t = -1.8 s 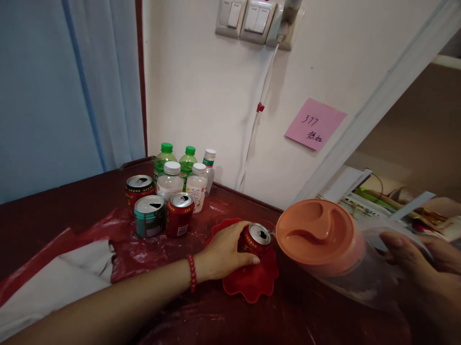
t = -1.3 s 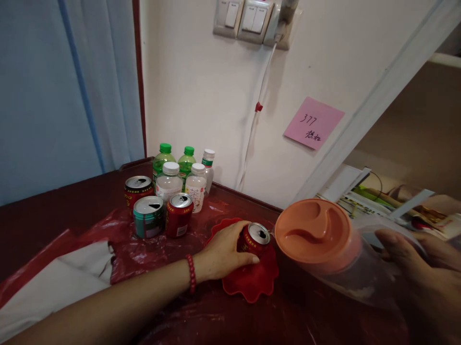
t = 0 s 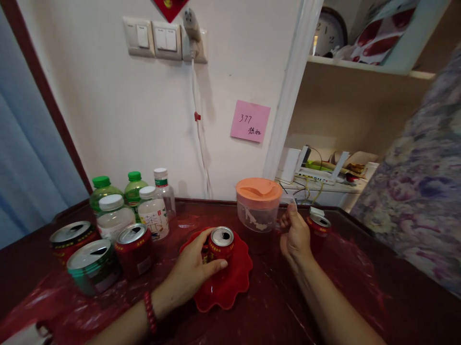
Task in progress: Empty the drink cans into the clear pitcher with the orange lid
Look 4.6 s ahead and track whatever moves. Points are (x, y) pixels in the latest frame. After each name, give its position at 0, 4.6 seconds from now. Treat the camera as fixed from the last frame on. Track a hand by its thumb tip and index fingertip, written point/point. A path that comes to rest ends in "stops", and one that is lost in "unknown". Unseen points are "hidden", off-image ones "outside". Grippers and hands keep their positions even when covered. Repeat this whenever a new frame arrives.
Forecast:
red drink can: (135, 251) (139, 237)
left hand: (227, 260)/(222, 231) (195, 281)/(207, 265)
right hand: (291, 204)/(285, 214) (147, 237)/(155, 209)

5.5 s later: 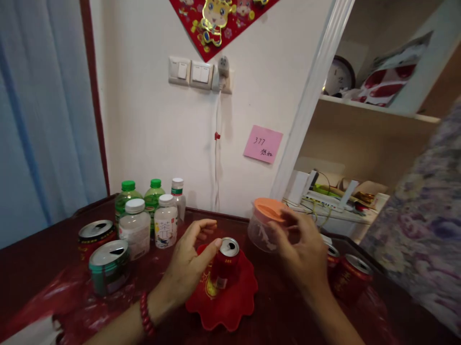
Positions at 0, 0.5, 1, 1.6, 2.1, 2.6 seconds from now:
clear pitcher with orange lid: (268, 226) (269, 229) (274, 240) (290, 247) (288, 250) (287, 253)
left hand: (218, 239)/(215, 225) (227, 269)/(221, 234) (228, 268)/(227, 239) (224, 275)/(226, 241) (229, 278)/(228, 244) (230, 282)/(230, 249)
right hand: (272, 224)/(279, 214) (299, 232)/(291, 234) (310, 225)/(305, 235) (317, 223)/(322, 237) unknown

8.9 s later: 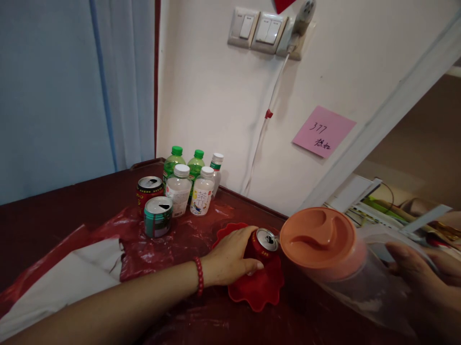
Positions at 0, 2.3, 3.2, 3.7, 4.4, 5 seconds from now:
clear pitcher with orange lid: hidden (339, 264) (317, 237) (303, 225) (302, 224) (308, 227)

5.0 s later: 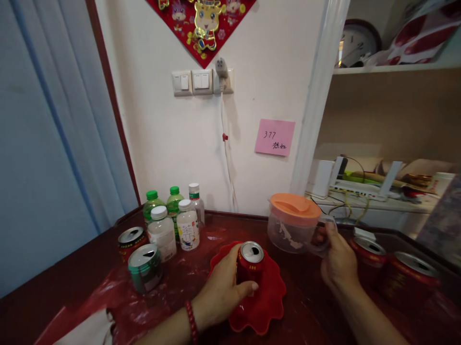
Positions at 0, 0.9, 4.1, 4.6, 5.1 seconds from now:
red drink can: (249, 266) (267, 271) hidden hidden hidden
left hand: (255, 288)/(252, 246) (273, 291)/(262, 245) (174, 225)/(174, 207) (148, 274)/(149, 254) (154, 279)/(150, 269)
right hand: (327, 224)/(318, 232) (260, 297)/(254, 236) unknown

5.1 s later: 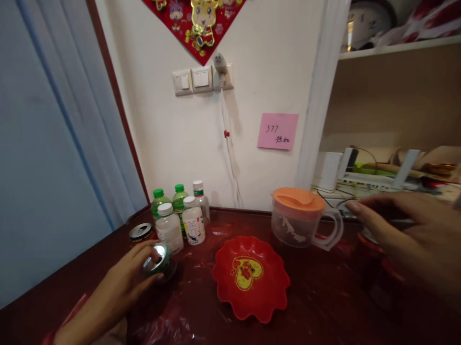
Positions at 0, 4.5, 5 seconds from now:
green drink can: (158, 262) (242, 271) (242, 271)
left hand: (163, 270)/(158, 261) (253, 300)/(244, 262) (253, 301)/(244, 261)

